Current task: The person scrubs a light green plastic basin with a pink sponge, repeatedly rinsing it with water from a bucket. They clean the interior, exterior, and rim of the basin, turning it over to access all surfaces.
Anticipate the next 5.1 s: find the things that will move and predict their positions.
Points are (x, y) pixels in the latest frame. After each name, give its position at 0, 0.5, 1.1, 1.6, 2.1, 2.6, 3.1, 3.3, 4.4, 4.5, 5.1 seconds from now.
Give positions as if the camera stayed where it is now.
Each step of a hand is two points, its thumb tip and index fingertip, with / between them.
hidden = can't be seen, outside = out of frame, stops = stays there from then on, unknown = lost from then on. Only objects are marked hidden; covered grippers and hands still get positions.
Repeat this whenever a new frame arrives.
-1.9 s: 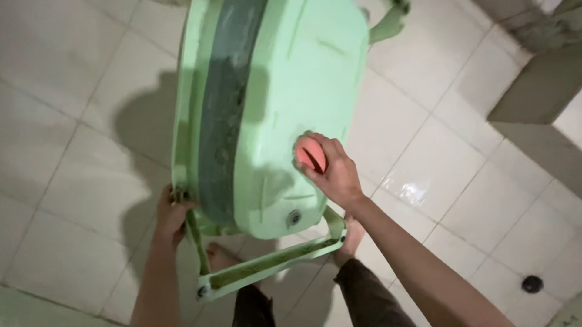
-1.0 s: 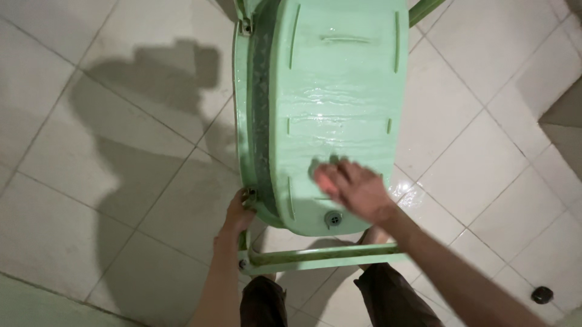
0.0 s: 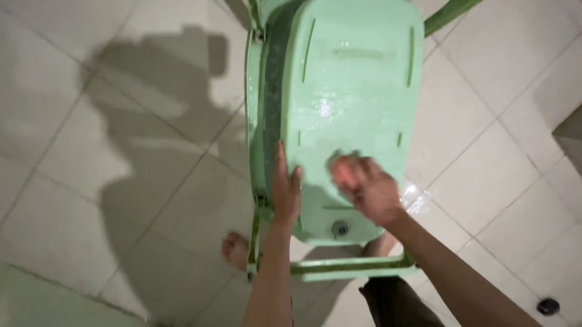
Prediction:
pink scrub brush: (344, 172) (331, 135) (397, 91) (402, 82) (393, 61) (365, 57) (310, 20) (302, 67) (391, 16) (394, 14) (413, 56)
left hand: (301, 170)/(279, 143) (301, 170)/(282, 146) (327, 153)/(295, 106) (333, 164)/(294, 101) (324, 156)/(302, 108) (315, 147)/(303, 101) (321, 155)/(299, 109) (323, 141)/(305, 99) (305, 138)/(299, 107) (303, 137)/(299, 105) (330, 164)/(302, 109)
right hand: (342, 182)/(345, 154) (334, 155)/(337, 122) (383, 96)/(410, 70) (386, 93)/(417, 67) (380, 68)/(415, 47) (352, 66)/(380, 37) (302, 31)/(321, 3) (297, 75)/(313, 36) (372, 23)/outside (372, 17)/outside (400, 69)/(435, 31)

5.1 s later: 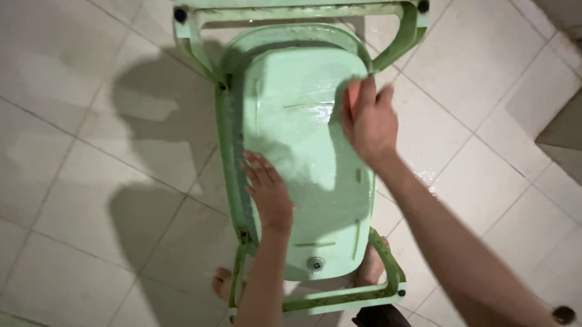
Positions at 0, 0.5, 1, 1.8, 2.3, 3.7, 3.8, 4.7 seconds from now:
light green folding plastic basin: (302, 160) (303, 157) (300, 158) (304, 159) (299, 158) (307, 168) (306, 169) (311, 171)
pink scrub brush: (354, 99) (367, 73) (362, 125) (332, 211) (289, 206) (289, 172) (290, 189) (342, 200)
left hand: (295, 201)/(257, 155) (295, 202)/(258, 155) (294, 202)/(257, 156) (270, 224)/(251, 202) (266, 226)/(250, 208) (271, 225)/(262, 215) (274, 224)/(265, 211) (285, 233)/(281, 212)
right hand: (344, 112)/(370, 75) (356, 85)/(381, 53) (350, 134)/(375, 107) (341, 212)/(334, 184) (293, 216)/(288, 193) (292, 186)/(292, 159) (296, 202)/(293, 178) (346, 208)/(345, 184)

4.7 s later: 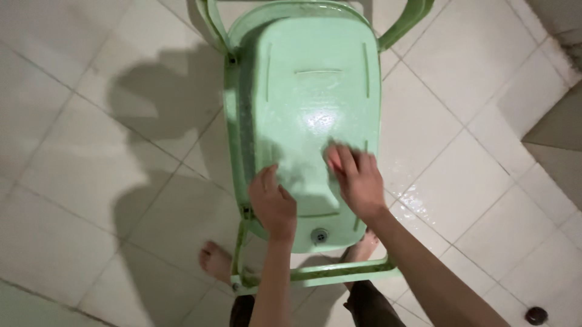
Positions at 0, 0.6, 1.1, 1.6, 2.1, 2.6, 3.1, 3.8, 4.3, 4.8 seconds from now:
light green folding plastic basin: (307, 130) (312, 131) (309, 140) (305, 149) (302, 149) (303, 152) (300, 155) (306, 150) stops
pink scrub brush: (335, 161) (350, 155) (334, 244) (295, 252) (297, 256) (273, 222) (274, 228) (311, 250) (303, 236) (335, 230)
left hand: (278, 190)/(275, 167) (296, 203)/(299, 169) (282, 202)/(299, 174) (274, 213)/(279, 191) (261, 231)/(264, 200) (254, 214)/(255, 197) (264, 214)/(263, 201) (282, 224)/(268, 197) (294, 221)/(270, 199) (290, 222)/(270, 197)
right hand: (338, 170)/(339, 144) (345, 168)/(358, 142) (323, 243)/(334, 226) (296, 259)/(300, 238) (292, 260)/(297, 237) (274, 230)/(275, 210) (272, 233)/(274, 213) (311, 259)/(312, 236) (304, 242)/(306, 225) (325, 239)/(343, 217)

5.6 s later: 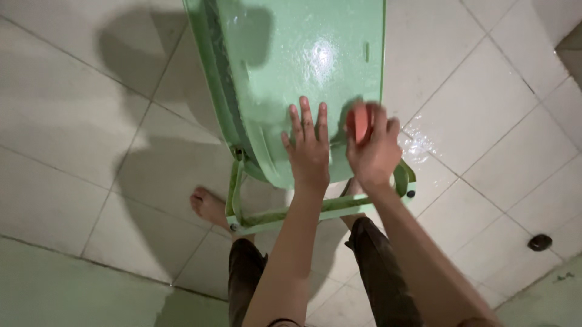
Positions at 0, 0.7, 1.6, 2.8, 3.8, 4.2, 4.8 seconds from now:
light green folding plastic basin: (296, 62) (298, 60) (298, 55) (298, 46) (295, 51) (306, 68) (296, 146)
pink scrub brush: (359, 123) (364, 161) (376, 80) (375, 15) outside (400, 108) (492, 22)
left hand: (313, 143)/(322, 105) (310, 144)/(322, 103) (311, 136)/(320, 98) (328, 145)/(321, 106) (356, 166)/(335, 146) (413, 189)/(403, 187) (448, 308)/(431, 299)
right hand: (348, 134)/(371, 112) (353, 152)/(371, 136) (371, 89)/(392, 59) (365, 27)/outside outside (395, 121)/(393, 87) (467, 47)/outside

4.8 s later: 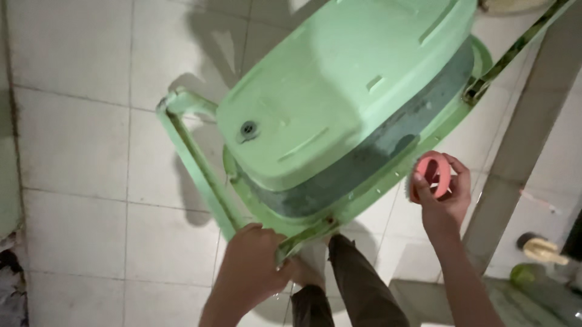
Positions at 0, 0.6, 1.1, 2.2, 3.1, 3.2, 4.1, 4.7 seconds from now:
light green folding plastic basin: (350, 107) (322, 82) (277, 67) (202, 128) (231, 123) (230, 124) (255, 134) (253, 136)
pink scrub brush: (431, 176) (390, 75) (300, 59) (187, 85) (151, 68) (175, 59) (179, 118) (197, 151)
left hand: (289, 261)/(283, 251) (204, 235)/(184, 213) (187, 232)/(122, 223) (133, 113)/(64, 134) (128, 117)/(90, 158) (124, 119)/(89, 157) (125, 160)/(114, 168) (137, 162)/(148, 149)
right hand: (417, 174)/(441, 156) (373, 87)/(397, 43) (299, 81)/(292, 28) (184, 102)/(172, 62) (152, 82)/(147, 47) (173, 71)/(172, 47) (176, 134)/(162, 101) (193, 168)/(188, 137)

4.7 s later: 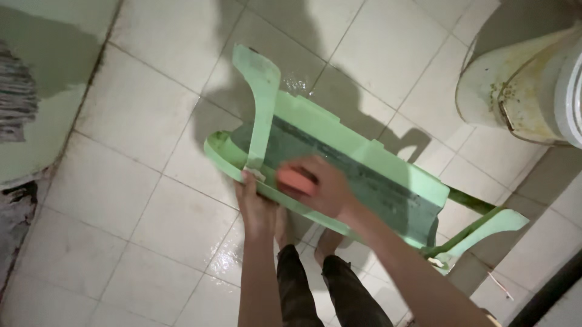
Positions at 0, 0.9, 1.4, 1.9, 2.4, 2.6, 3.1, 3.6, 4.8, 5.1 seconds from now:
light green folding plastic basin: (335, 180) (331, 175) (336, 177) (350, 173) (351, 177) (356, 182) (362, 186) (361, 184) (367, 187) (368, 186)
pink scrub brush: (296, 180) (406, 216) (301, 146) (383, 158) (455, 200) (391, 189) (377, 199) (391, 238) (417, 209) (438, 197)
left hand: (244, 170)/(245, 159) (246, 173)/(236, 166) (244, 174)/(240, 166) (318, 173)/(308, 147) (323, 177)/(317, 149) (322, 177)/(318, 151) (327, 175)/(326, 154) (326, 171)/(325, 156) (338, 169)/(331, 157) (336, 167)/(329, 157)
right hand: (289, 191)/(291, 167) (388, 227)/(390, 201) (294, 160)/(301, 137) (378, 153)/(387, 152) (446, 191)/(459, 195) (383, 193)/(401, 179) (366, 205)/(371, 187) (381, 248)/(380, 222) (417, 201)/(429, 191) (430, 192)/(438, 188)

